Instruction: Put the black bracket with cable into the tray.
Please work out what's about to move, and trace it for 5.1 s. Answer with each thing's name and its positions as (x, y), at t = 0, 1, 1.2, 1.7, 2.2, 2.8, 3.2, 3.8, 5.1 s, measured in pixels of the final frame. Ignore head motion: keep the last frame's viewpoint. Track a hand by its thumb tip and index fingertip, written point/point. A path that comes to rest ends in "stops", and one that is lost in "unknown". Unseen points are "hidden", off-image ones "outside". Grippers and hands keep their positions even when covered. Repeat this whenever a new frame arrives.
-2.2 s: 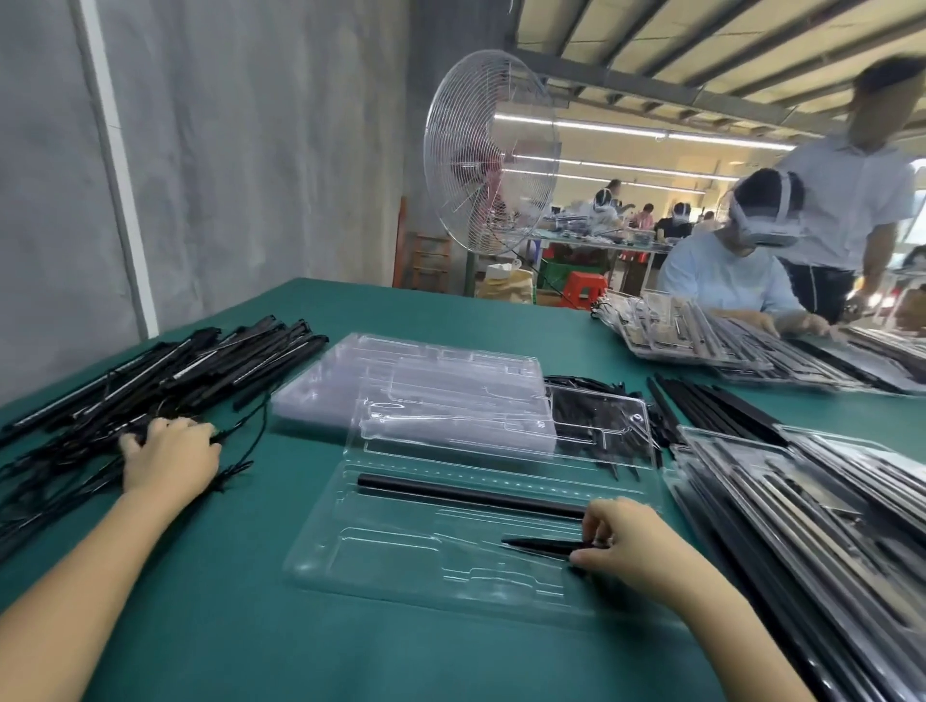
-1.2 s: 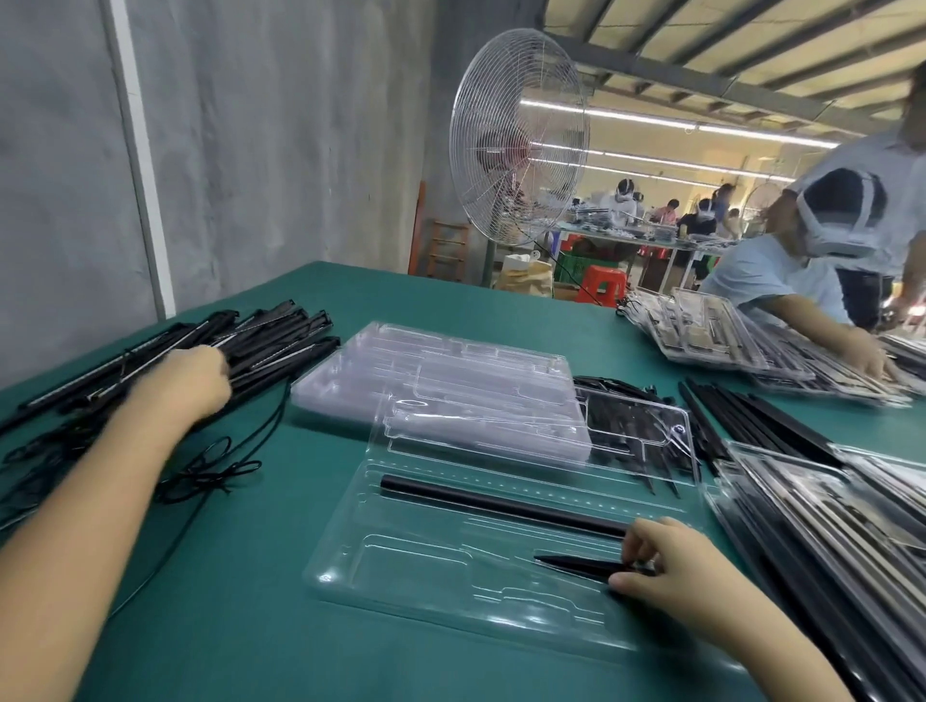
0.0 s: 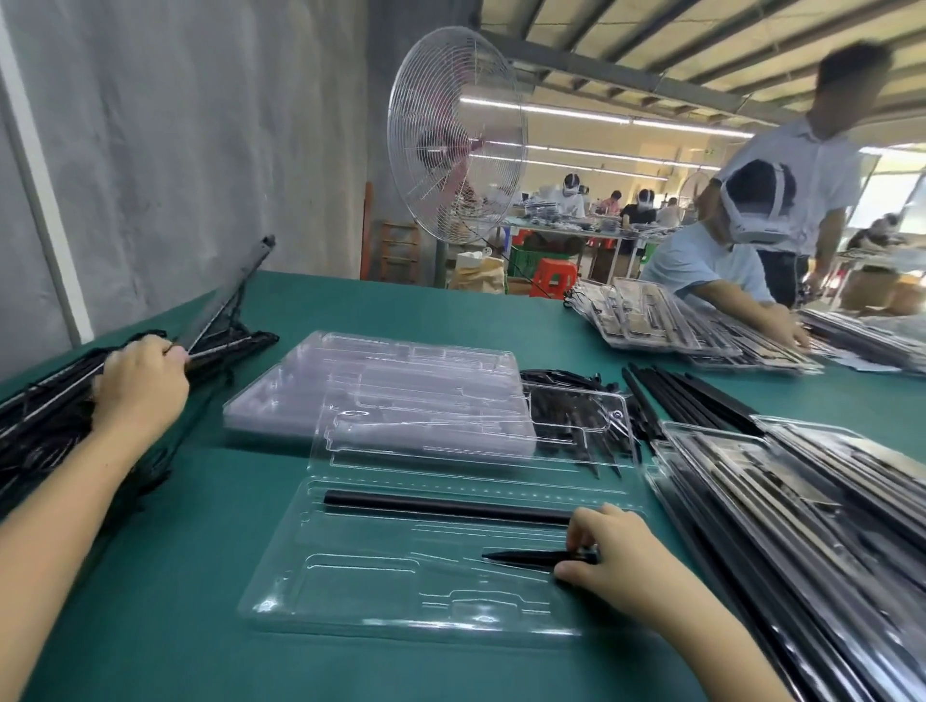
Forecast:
black folding bracket with cable: (203, 321) (479, 163) (535, 283) (593, 340) (593, 296) (573, 323) (525, 388) (472, 415) hidden
left hand: (170, 347)/(166, 360) (423, 272)/(427, 272) (459, 353)/(466, 331) (373, 389)/(390, 354) (302, 430)/(294, 409) (271, 402)/(279, 389) (229, 296)/(250, 302) (295, 403)/(323, 377) (192, 438)/(173, 410)
right hand: (542, 560)/(565, 544) (477, 451)/(486, 387) (539, 318)/(542, 293) (572, 323)/(566, 325) (572, 274)/(561, 264) (555, 313)/(524, 305) (503, 367)/(490, 368) (460, 375)/(459, 387) unknown

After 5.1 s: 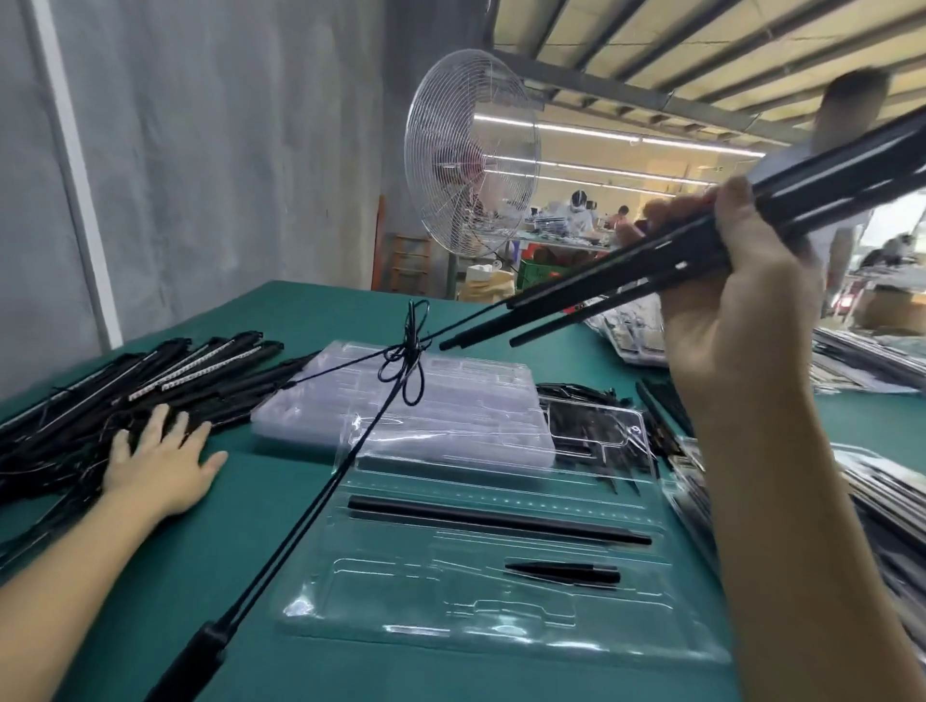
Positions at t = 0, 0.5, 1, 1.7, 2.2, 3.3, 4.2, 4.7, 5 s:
black folding bracket with cable: hidden hidden (688, 291) (398, 404) (396, 403) (394, 409) (630, 288) (625, 311) (600, 316)
black folding bracket with cable: (217, 410) (165, 444) (168, 431) (166, 399) (206, 398) (247, 373) (194, 400) (194, 415) (194, 415)
left hand: (219, 444)/(200, 416) (181, 449)/(167, 430) (178, 440)/(166, 428) (188, 386)/(178, 380) (216, 387)/(217, 387) (249, 355)/(246, 366) (143, 424)/(156, 395) (400, 407)/(431, 400) (432, 410)/(422, 417)

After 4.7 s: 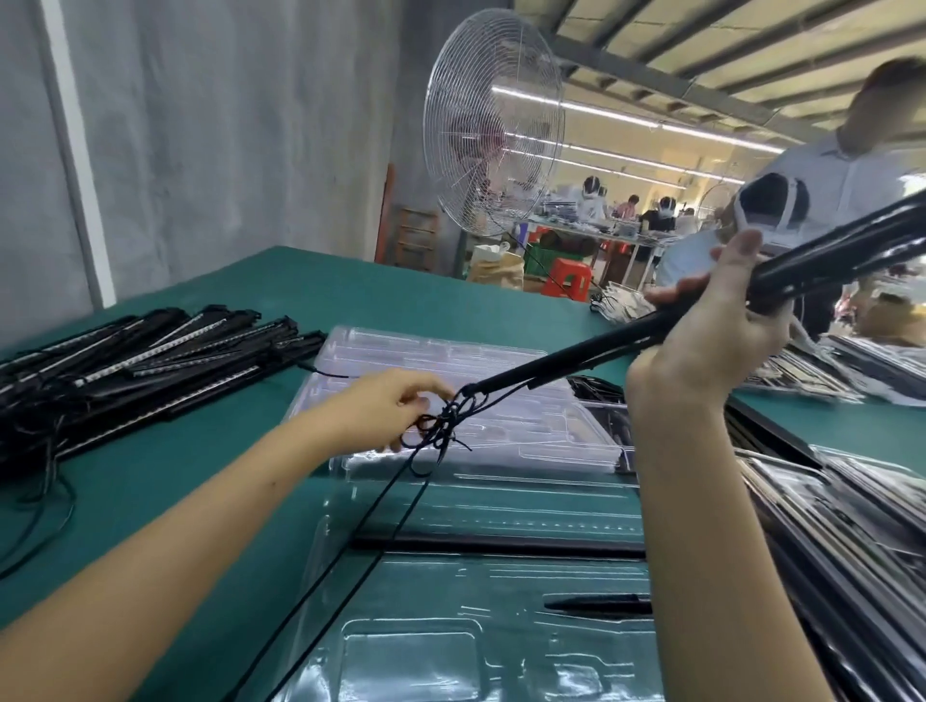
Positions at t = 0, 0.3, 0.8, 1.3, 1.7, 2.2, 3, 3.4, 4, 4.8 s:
black folding bracket with cable: (709, 307) (679, 310) (631, 315) (607, 393) (678, 387) (708, 384) (530, 508) (523, 510) (507, 490) (704, 353)
left hand: (427, 394)/(462, 389) (466, 402)/(452, 407) (435, 427)/(441, 439) (396, 411)/(412, 412) (393, 414)/(404, 424) (416, 432)/(423, 432) (407, 404)/(410, 422) (417, 386)/(403, 408) (384, 333)/(391, 356) (425, 465)/(410, 500)

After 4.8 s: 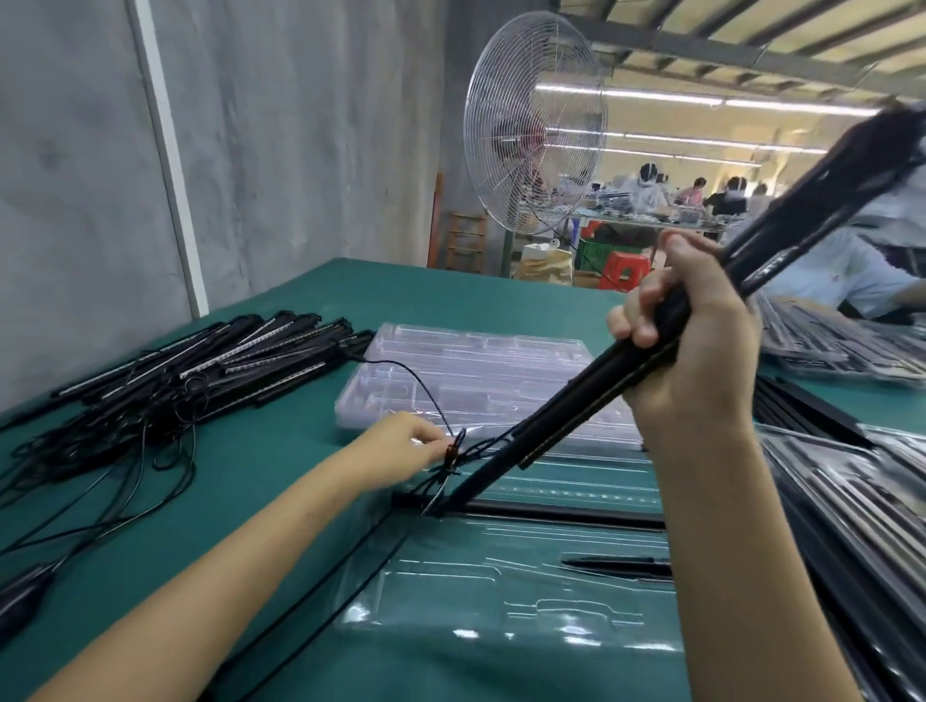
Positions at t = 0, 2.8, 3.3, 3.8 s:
black folding bracket with cable: (673, 318) hidden hidden (625, 394)

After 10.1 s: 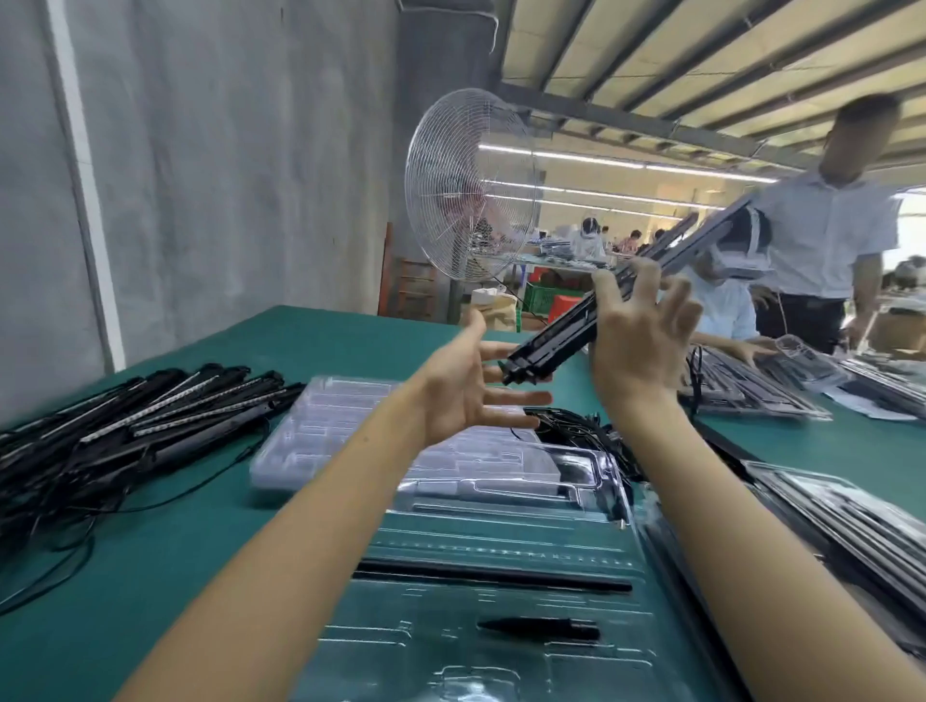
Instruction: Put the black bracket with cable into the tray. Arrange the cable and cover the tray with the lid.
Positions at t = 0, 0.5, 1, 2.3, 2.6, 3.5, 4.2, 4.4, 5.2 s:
black folding bracket with cable: (615, 297) (529, 434) (458, 465) (433, 522) (435, 613) (463, 606) (473, 608) (473, 614) (475, 615)
left hand: (487, 312)/(537, 362) (431, 438)/(447, 451) (320, 493)/(346, 483) (294, 553)/(313, 556) (294, 605)/(307, 597) (350, 583)/(365, 555) (375, 586)/(363, 593) (373, 594)/(364, 604) (383, 596)/(390, 571)
right hand: (641, 320)/(613, 273) (566, 469)/(550, 401) (593, 471)/(575, 442) (609, 438)/(609, 412) (636, 518)/(629, 505) (631, 556)/(627, 566) (644, 594)/(639, 580) (648, 590)/(615, 567) (650, 589)/(626, 578)

